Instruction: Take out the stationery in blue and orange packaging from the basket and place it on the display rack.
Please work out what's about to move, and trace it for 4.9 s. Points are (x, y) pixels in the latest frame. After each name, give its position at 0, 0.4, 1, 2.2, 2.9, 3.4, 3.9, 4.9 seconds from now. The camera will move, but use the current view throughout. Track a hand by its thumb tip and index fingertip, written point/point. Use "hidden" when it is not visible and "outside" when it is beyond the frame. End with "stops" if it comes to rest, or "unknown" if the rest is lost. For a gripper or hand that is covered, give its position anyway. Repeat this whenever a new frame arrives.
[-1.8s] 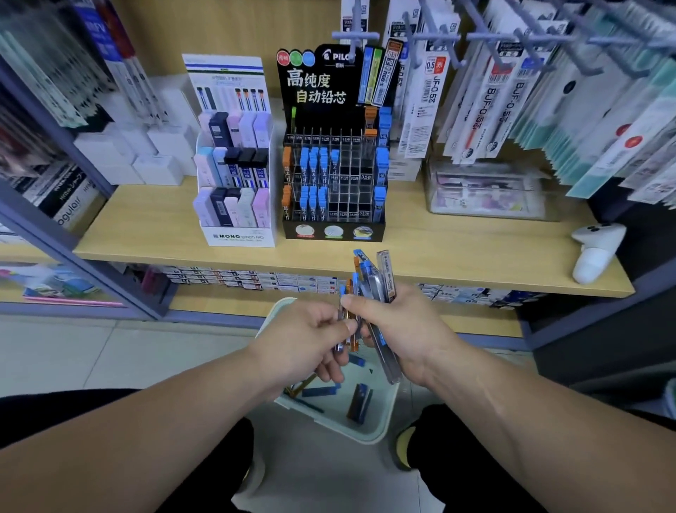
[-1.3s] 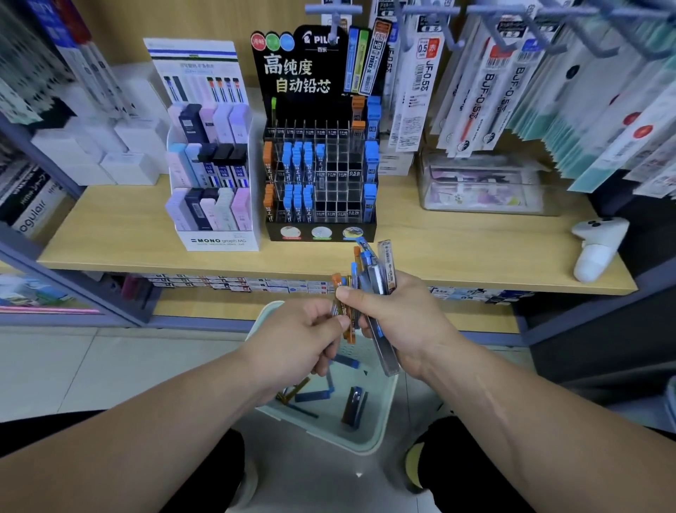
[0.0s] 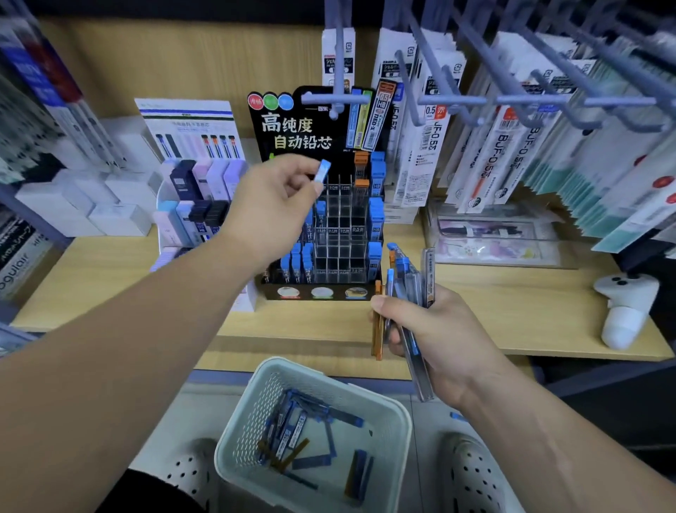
bunch of pencil lead cases: (410, 315) (397, 315) (424, 309) (506, 348) (587, 471) (578, 470) (564, 464) (408, 308)
slim blue-capped lead case: (319, 178) (316, 195) (322, 214) hidden hidden hidden hidden (309, 215)
slim blue-capped lead case: (458, 416) (458, 416) (458, 416) (458, 416) (475, 421) (468, 424) (465, 421) (298, 235)
left hand: (316, 181)/(329, 172) (314, 188)/(314, 168) (321, 200)/(323, 192) (390, 229)/(390, 215) (466, 419)/(464, 406) (452, 410)/(453, 407) (451, 425)/(446, 420) (281, 222)/(279, 220)
right hand: (370, 300)/(383, 299) (362, 306)/(373, 305) (387, 296)/(394, 295) (462, 338)/(477, 334) (559, 469)/(565, 471) (554, 467)/(554, 462) (534, 458)/(540, 454) (355, 325)/(371, 308)

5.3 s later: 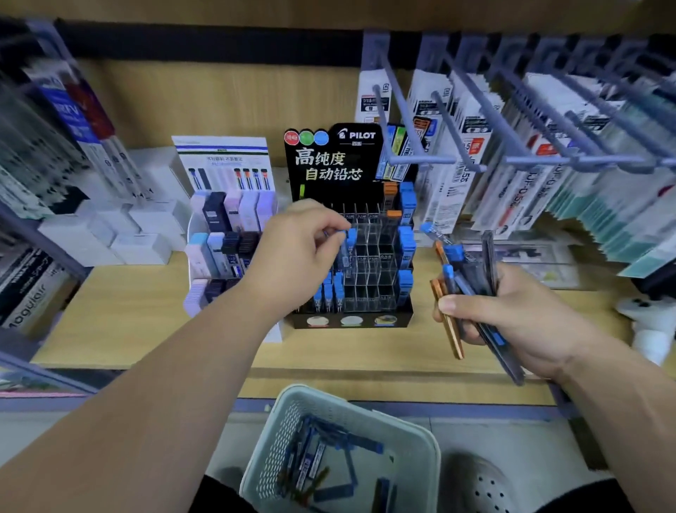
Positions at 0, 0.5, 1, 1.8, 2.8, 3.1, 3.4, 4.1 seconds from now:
bunch of pencil lead cases: (475, 300) (448, 301) (439, 302) (433, 310) (446, 302) (450, 301) (448, 301) (438, 297)
slim blue-capped lead case: (438, 237) (408, 246) (398, 247) (344, 248) (354, 245) stops
slim orange lead case: hidden hidden hidden hidden (419, 312) (423, 311) (421, 311) (406, 303)
left hand: (336, 233)/(346, 229) (346, 244)/(352, 239) (368, 229)/(372, 241) (339, 225)/(339, 220) (349, 226)/(355, 221) (349, 232)/(353, 228) (353, 249)/(354, 247) (402, 272)/(407, 267)
right hand: (437, 308)/(443, 314) (415, 317)/(417, 315) (404, 317)/(407, 307) (399, 321)/(403, 314) (409, 298)/(418, 303) (412, 295)/(419, 296) (411, 295)/(416, 297) (401, 285)/(409, 280)

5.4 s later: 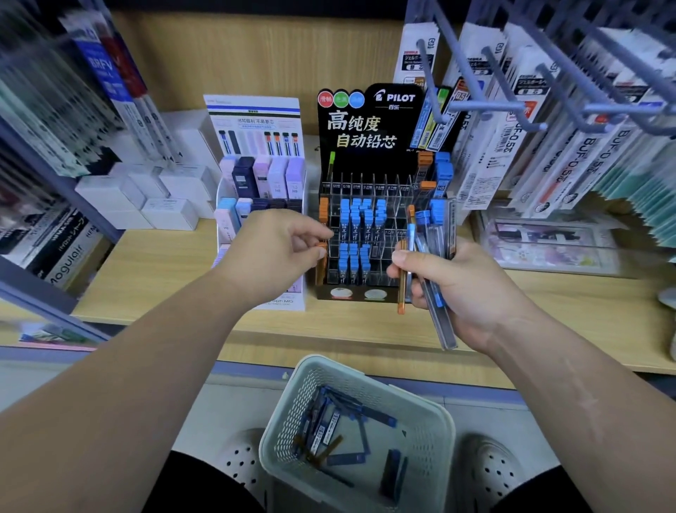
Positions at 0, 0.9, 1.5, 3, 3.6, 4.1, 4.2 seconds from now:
slim orange lead case: (321, 257) (312, 274) (319, 270) (336, 191) (334, 201) (333, 212) (333, 214)
left hand: (321, 250)/(330, 236) (311, 253)/(299, 255) (326, 250)/(314, 255) (349, 170)/(337, 171) (342, 183)/(330, 183) (344, 197)/(330, 197) (338, 196)/(330, 200)

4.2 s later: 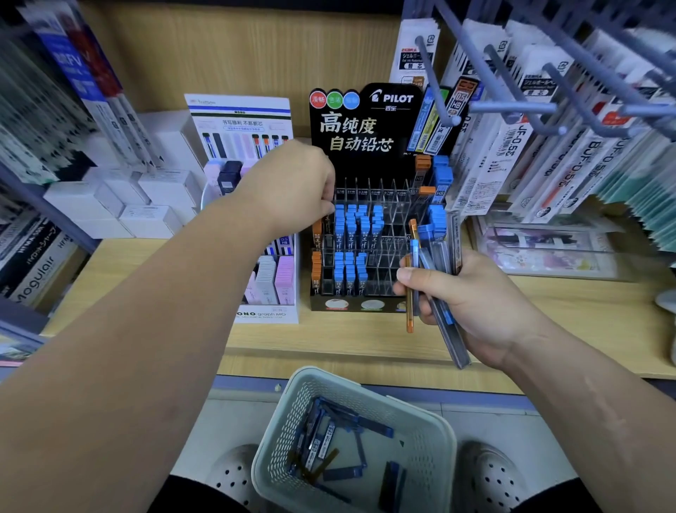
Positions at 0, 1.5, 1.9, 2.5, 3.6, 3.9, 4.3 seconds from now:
bunch of pencil lead cases: (439, 287) (436, 291) (436, 289) (440, 288) (451, 275) (472, 261) (476, 263)
slim orange lead case: (415, 241) (368, 195) (326, 211) (329, 206) hidden hidden (335, 211)
slim orange lead case: (410, 298) (405, 305) (405, 302) (410, 301) (416, 277) (433, 254) (432, 253)
slim blue-capped lead case: hidden (409, 275) (409, 271) (414, 268) (426, 253) hidden hidden
left hand: (332, 202)/(324, 206) (354, 165)/(360, 159) (329, 183)/(326, 180) (333, 186)/(334, 184) (402, 221)/(406, 227) (415, 288)/(417, 245) (422, 273)/(423, 259)
right hand: (398, 275)/(400, 268) (389, 281)/(390, 276) (392, 278)/(391, 273) (396, 278)/(395, 271) (409, 251)/(409, 246) (441, 227)/(441, 226) (444, 227)/(443, 231)

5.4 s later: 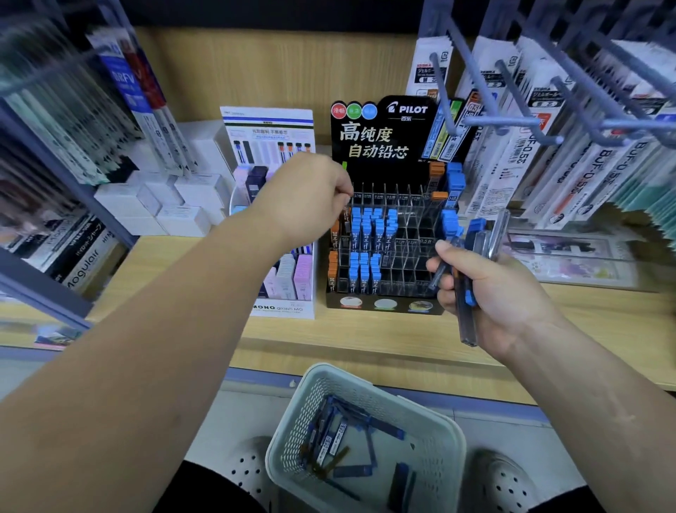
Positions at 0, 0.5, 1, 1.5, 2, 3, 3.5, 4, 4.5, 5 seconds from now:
bunch of pencil lead cases: (470, 275) (471, 275) (466, 276) (449, 287) (478, 281) (487, 281) (488, 283) (474, 293) (489, 302) (515, 295)
slim blue-capped lead case: (441, 267) (441, 268) (435, 265) (419, 273) (386, 234) (381, 268) hidden hidden hidden hidden
wide blue-capped lead case: hidden hidden hidden hidden (473, 252) (481, 251) (483, 252) (463, 245) (439, 237) (461, 229)
left hand: (342, 188)/(347, 196) (342, 182)/(346, 191) (346, 213)/(347, 215) (433, 234)/(420, 250) (383, 204)/(381, 206) (391, 243)/(383, 252) (390, 249)/(380, 250) (446, 225)/(455, 229) (420, 202)/(430, 205) (436, 205)/(448, 212)
right hand: (434, 243)/(435, 247) (433, 245)/(435, 246) (430, 242)/(433, 242) (404, 268)/(410, 264) (432, 253)/(441, 253) (441, 254)/(449, 255) (444, 255)/(448, 255) (423, 279)/(426, 271) (436, 281)/(418, 269) (474, 250)/(454, 260)

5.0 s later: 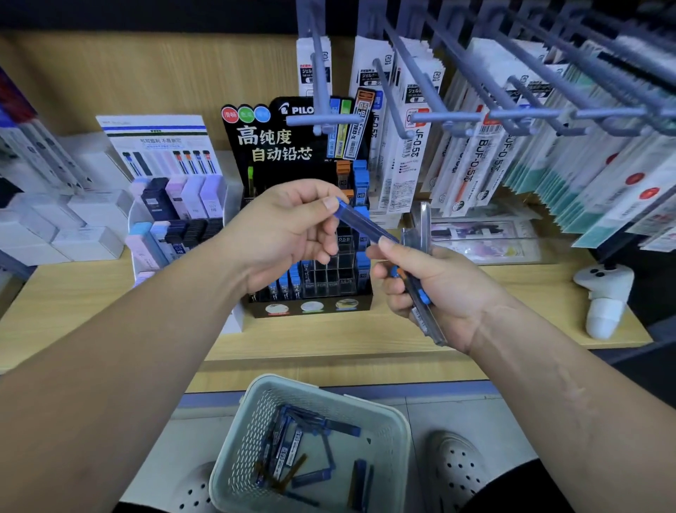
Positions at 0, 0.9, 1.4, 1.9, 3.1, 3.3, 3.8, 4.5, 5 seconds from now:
bunch of pencil lead cases: (417, 283) (458, 279) (467, 278) (461, 266) (412, 269) (419, 269) (416, 278) (441, 270) (438, 275)
wide blue-capped lead case: (362, 224) (363, 260) (365, 269) (364, 275) hidden hidden hidden (367, 269) (367, 269)
wide orange-capped lead case: hidden hidden hidden hidden (377, 249) (384, 256) (366, 270) (342, 189) (344, 186)
left hand: (337, 204)/(347, 210) (351, 233)/(361, 222) (357, 248)/(364, 245) (364, 268)/(364, 268) (372, 272)/(367, 268) (387, 254)/(376, 255) (379, 229)/(385, 242) (335, 167)/(337, 156) (344, 176)/(343, 160)
right hand: (375, 244)/(362, 256) (408, 256)/(415, 253) (419, 254)/(426, 252) (430, 223)/(440, 236) (374, 242)/(379, 251) (379, 239)/(389, 250) (373, 254)/(375, 260) (402, 246)/(396, 253) (407, 239)/(384, 246)

